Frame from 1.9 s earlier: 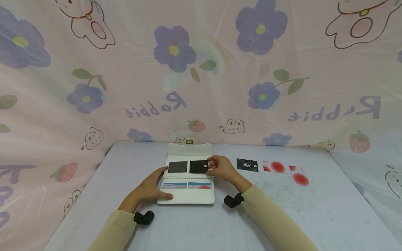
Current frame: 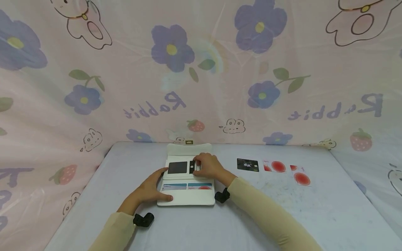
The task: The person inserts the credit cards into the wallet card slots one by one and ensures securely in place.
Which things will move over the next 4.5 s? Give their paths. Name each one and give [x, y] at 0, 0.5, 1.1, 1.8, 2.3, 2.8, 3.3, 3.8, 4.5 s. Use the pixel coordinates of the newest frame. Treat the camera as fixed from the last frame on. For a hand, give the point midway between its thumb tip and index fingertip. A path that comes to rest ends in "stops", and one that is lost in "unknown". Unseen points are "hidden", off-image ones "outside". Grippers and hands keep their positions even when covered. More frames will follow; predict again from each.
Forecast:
right hand: [195, 169] [196, 169] [194, 169] [191, 169] [191, 169] [196, 166] [204, 164] [213, 162] [232, 164]

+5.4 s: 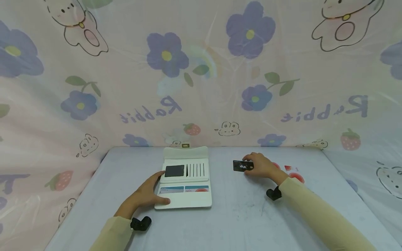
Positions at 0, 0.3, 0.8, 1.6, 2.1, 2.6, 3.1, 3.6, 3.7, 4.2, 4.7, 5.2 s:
black VIP card: [243, 166] [243, 166] [242, 166] [244, 166] [243, 165] [239, 164] [231, 164] [220, 163] [218, 164] [211, 165] [206, 167] [201, 168]
right hand: [247, 168] [248, 167] [248, 168] [249, 166] [251, 162] [247, 161] [239, 161] [228, 160] [226, 160] [220, 162] [214, 164] [210, 167]

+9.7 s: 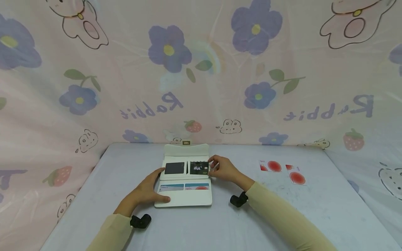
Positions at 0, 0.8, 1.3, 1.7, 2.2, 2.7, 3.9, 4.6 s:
right hand: [210, 169] [208, 169] [206, 169] [204, 169] [202, 169] [199, 168] [195, 169] [194, 169]

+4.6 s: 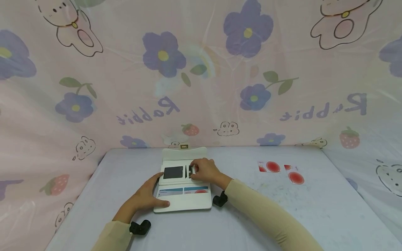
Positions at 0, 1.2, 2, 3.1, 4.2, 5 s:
right hand: [192, 172] [198, 171] [208, 170] [234, 168] [264, 167] [270, 167]

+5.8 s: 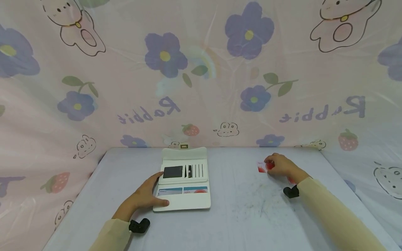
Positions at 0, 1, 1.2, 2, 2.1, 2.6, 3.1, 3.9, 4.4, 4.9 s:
white card with red circle: [267, 167] [267, 167] [267, 168] [255, 162] [253, 162] [238, 166] [226, 166] [210, 169] [206, 170] [206, 172]
right hand: [269, 169] [276, 167] [277, 165] [264, 161] [262, 161] [247, 164] [235, 164] [218, 166] [215, 167] [214, 170]

